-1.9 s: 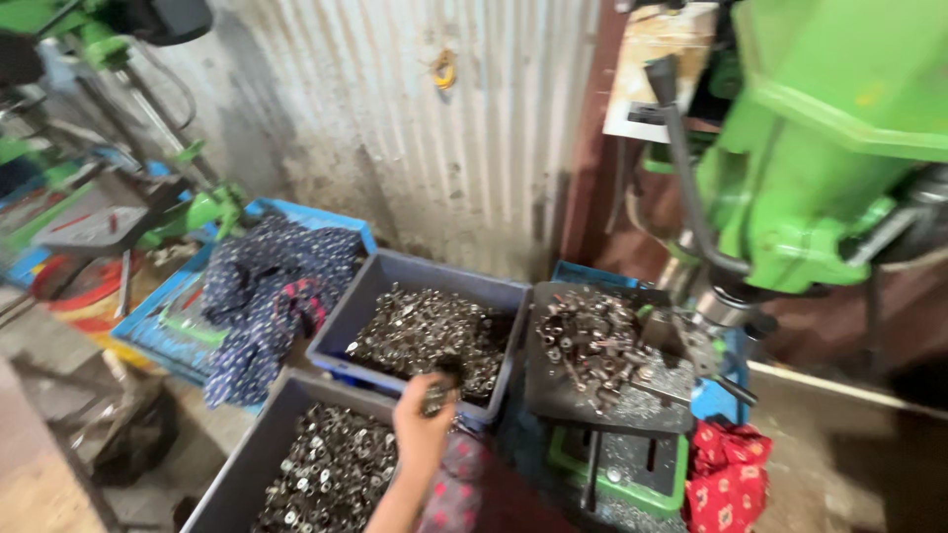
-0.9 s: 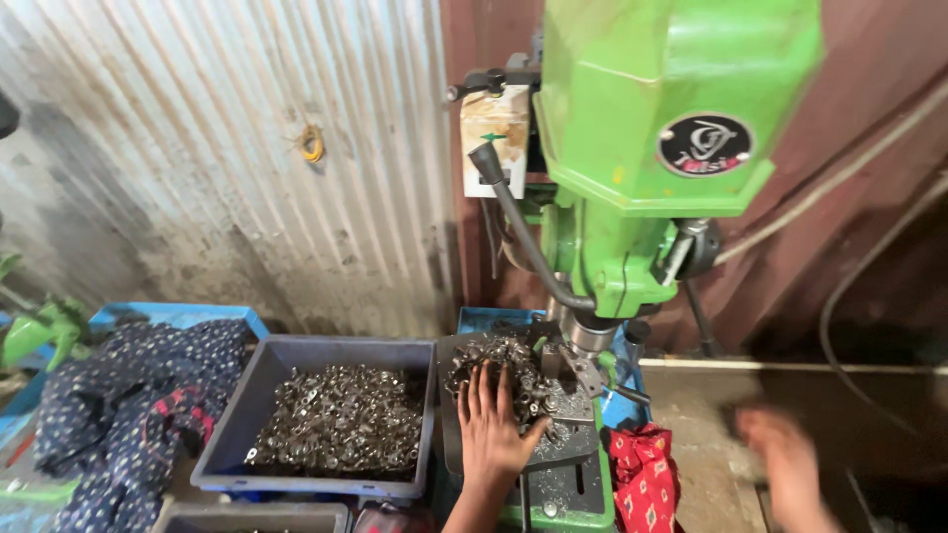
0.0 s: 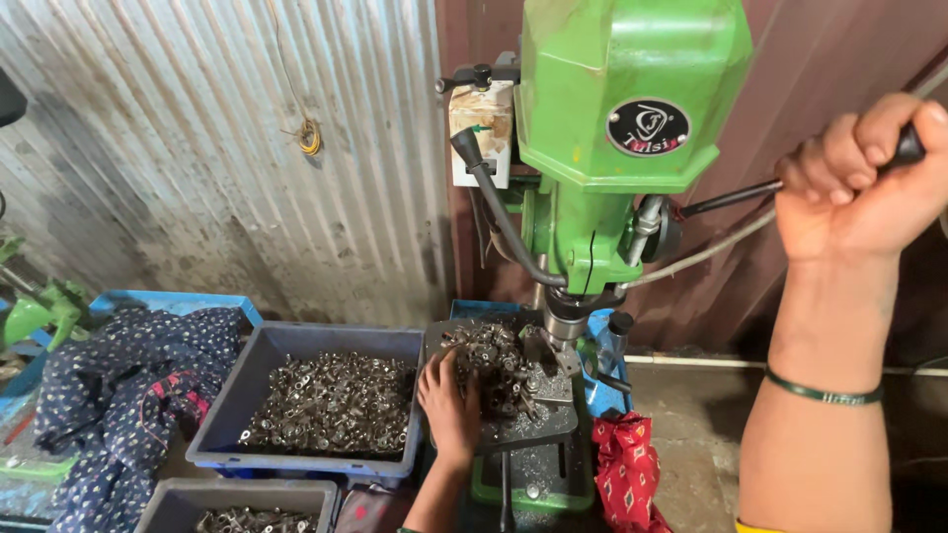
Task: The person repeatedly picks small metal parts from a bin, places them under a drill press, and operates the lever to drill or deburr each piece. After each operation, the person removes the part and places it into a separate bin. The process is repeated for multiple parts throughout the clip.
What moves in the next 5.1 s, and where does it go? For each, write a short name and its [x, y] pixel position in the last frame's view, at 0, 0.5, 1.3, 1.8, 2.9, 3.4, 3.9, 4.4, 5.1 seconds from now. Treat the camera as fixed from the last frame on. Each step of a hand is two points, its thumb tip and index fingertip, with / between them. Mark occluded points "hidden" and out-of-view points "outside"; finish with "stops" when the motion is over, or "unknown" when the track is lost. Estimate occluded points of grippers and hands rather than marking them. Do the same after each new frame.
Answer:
black drill press feed lever: [763, 188] [768, 186] [768, 189] [770, 245] [761, 186] [757, 188] [754, 258] [747, 283] [756, 180]
small metal part: hidden [509, 349] [548, 361] [549, 358] [540, 358] [544, 360] [544, 355] [540, 355] hidden
left hand: [483, 373]/[462, 348] [519, 365]/[514, 353] [558, 367]/[541, 351] [547, 366]/[538, 351] [529, 355]/[523, 362] [536, 376]/[530, 365] [537, 365]/[531, 351] [526, 364]/[515, 343] [497, 364]/[491, 348]
right hand: [934, 97]/[879, 169] outside/[887, 183] [922, 109]/[901, 167] outside/[889, 305] outside/[878, 161] outside/[873, 171] [937, 280]/[860, 311] [935, 343]/[844, 355] [926, 116]/[865, 156]

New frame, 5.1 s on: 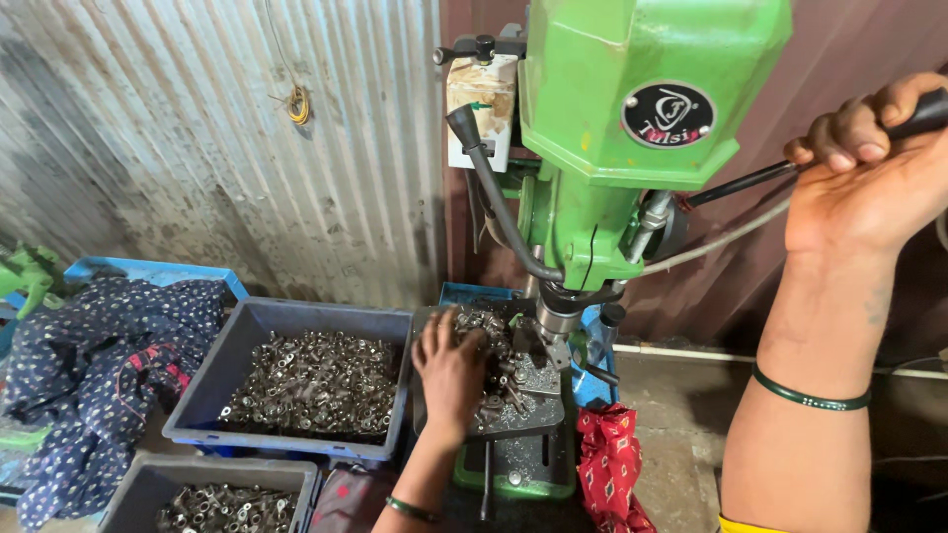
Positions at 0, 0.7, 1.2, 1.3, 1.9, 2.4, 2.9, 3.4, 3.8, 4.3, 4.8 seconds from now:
black drill press feed lever: [767, 173] [766, 177] [766, 180] [762, 202] [741, 286] [759, 156] [755, 160] [741, 281] [744, 268] [754, 158] [748, 161]
left hand: [482, 352]/[478, 336] [532, 359]/[522, 341] [541, 353]/[527, 337] [539, 353]/[523, 333] [475, 335]/[458, 313] [514, 343]/[511, 350] [528, 359]/[522, 349] [518, 350]/[519, 335] [522, 349]/[521, 338] [418, 331]/[407, 308] [455, 364]/[448, 347]
right hand: outside/[882, 153] outside/[885, 164] outside/[885, 172] outside/[887, 214] [917, 356]/[824, 364] outside/[859, 120] [946, 86]/[861, 125] [915, 344]/[826, 359] [923, 322]/[840, 335] [923, 87]/[854, 114] [936, 105]/[848, 129]

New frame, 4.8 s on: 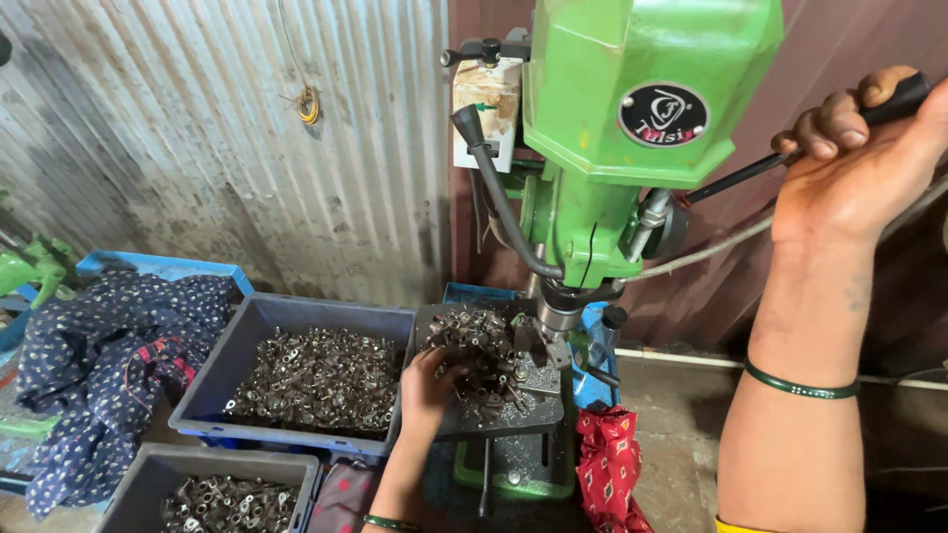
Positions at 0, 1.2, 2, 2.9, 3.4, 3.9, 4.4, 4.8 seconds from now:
black drill press feed lever: [760, 166] [759, 169] [761, 169] [752, 286] [762, 177] [759, 160] [762, 242] [751, 285]
small metal part: [456, 363] [533, 346] [534, 347] [535, 344] [514, 341] [531, 345] stops
left hand: [460, 364]/[453, 347] [525, 356]/[518, 339] [523, 359]/[520, 342] [525, 355]/[519, 336] [501, 337]/[497, 336] [515, 356]/[516, 344] [528, 349]/[527, 335] [526, 349]/[526, 334]
right hand: outside/[863, 135] outside/[870, 135] outside/[869, 139] [908, 365]/[828, 362] outside/[874, 164] outside/[858, 122] outside/[859, 297] [900, 368]/[822, 368]

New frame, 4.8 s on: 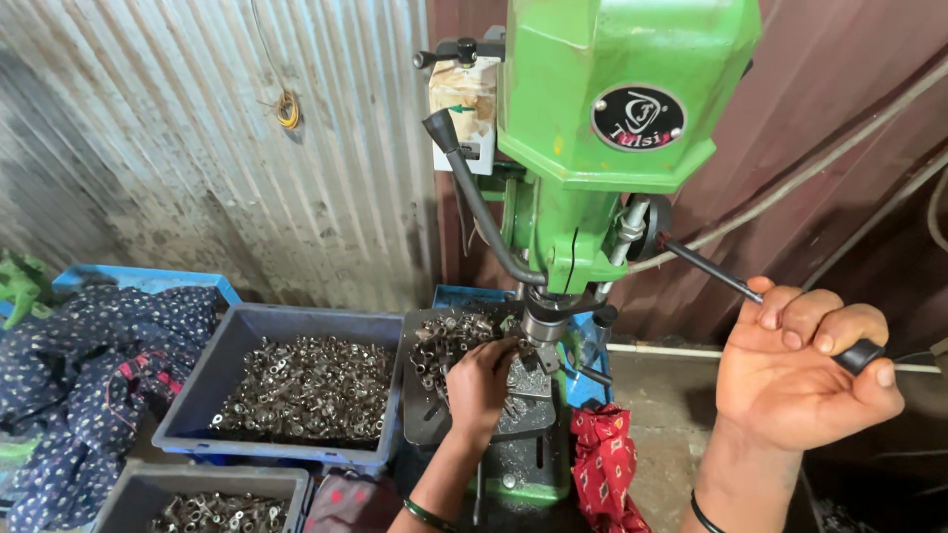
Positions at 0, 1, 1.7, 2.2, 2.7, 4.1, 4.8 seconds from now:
black drill press feed lever: [735, 284] [733, 168] [730, 168] [728, 170] [730, 170] [727, 170] [716, 281]
small metal part: hidden hidden hidden [473, 326] [515, 350] [503, 353] [517, 347]
left hand: [513, 353]/[513, 338] [504, 356]/[499, 345] [463, 340]/[447, 330] [474, 328]/[467, 325] [514, 362]/[505, 343] [493, 356]/[490, 348] [509, 356]/[505, 341]
right hand: [885, 365]/[808, 367] [936, 116]/[836, 146] [920, 117]/[824, 142] [932, 119]/[828, 147] [927, 120]/[825, 147] [924, 115]/[820, 146] [872, 360]/[792, 358]

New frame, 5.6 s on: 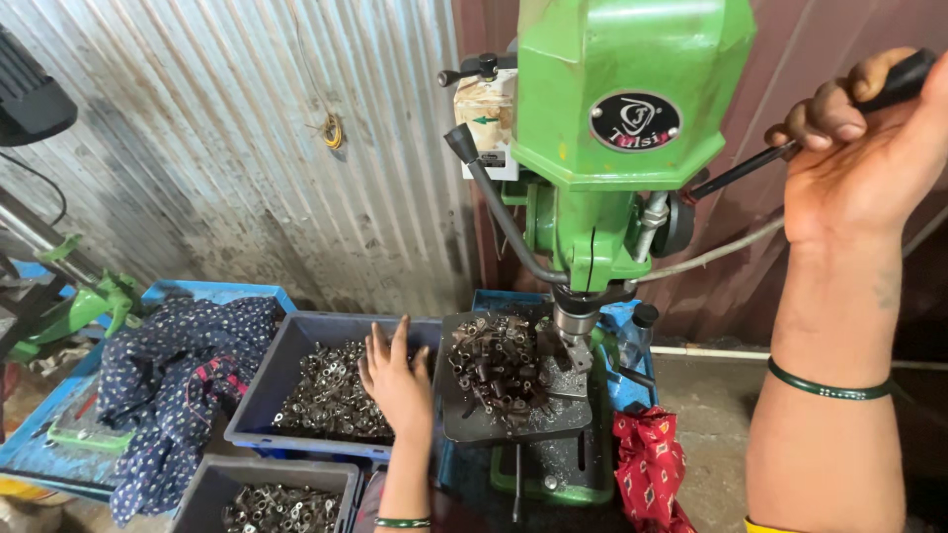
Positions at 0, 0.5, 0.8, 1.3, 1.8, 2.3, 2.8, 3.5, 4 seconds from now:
black drill press feed lever: [758, 160] [756, 163] [754, 162] [764, 219] [756, 274] [765, 166] [765, 156] [757, 273] [762, 156]
small metal part: hidden [443, 361] [538, 351] [553, 350] [556, 347] [549, 341] [557, 351] [552, 348] hidden
left hand: [429, 351]/[411, 327] [453, 369]/[443, 354] [534, 359]/[523, 350] [557, 355]/[543, 349] [555, 352]/[544, 347] [541, 339]/[534, 353] [545, 366]/[541, 352] [540, 357]/[523, 334] [470, 346]/[460, 340]
right hand: [943, 96]/[859, 137] outside/[857, 142] outside/[853, 136] outside/[855, 242] [918, 360]/[831, 360] outside/[888, 156] outside/[891, 124] [927, 354]/[865, 355] outside/[885, 129]

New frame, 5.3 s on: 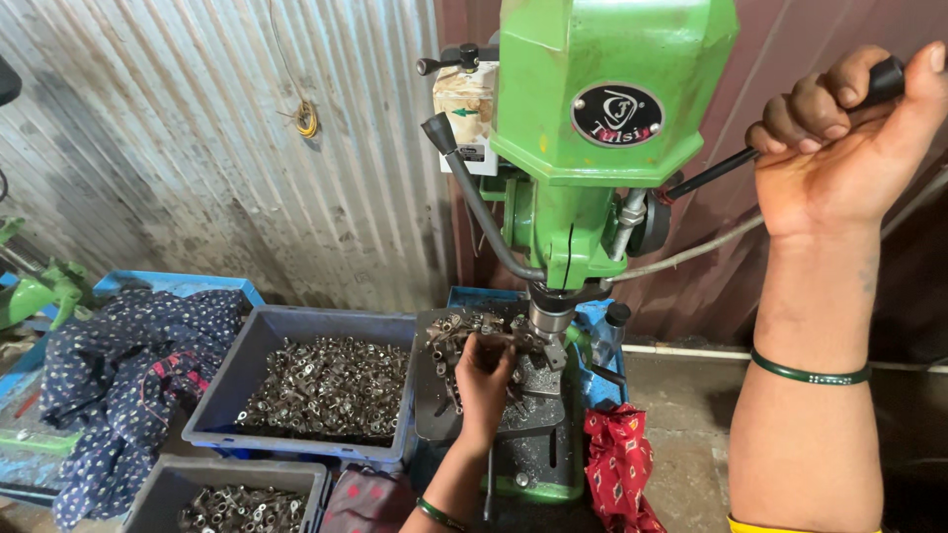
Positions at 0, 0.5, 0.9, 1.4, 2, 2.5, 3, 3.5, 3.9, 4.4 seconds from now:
black drill press feed lever: [733, 161] [730, 245] [725, 270] [739, 179] [736, 203] [732, 269] [739, 166] [734, 172] stops
small metal part: hidden hidden hidden hidden hidden hidden hidden hidden [480, 351] [529, 347]
left hand: [512, 349]/[506, 344] [514, 356]/[505, 344] [491, 347]/[487, 339] [510, 343]/[505, 351] [523, 355]/[517, 343] [515, 351]/[510, 331] [434, 350]/[411, 336] [468, 395]/[475, 369] [493, 364]/[483, 344] [536, 356]/[523, 342]
right hand: outside/[854, 129] [928, 282]/[837, 307] [882, 350]/[818, 350] outside/[869, 155] [935, 194]/[863, 229] [914, 341]/[827, 341] [889, 89]/[855, 142] [888, 102]/[854, 159] [920, 107]/[850, 165] [922, 103]/[855, 143]

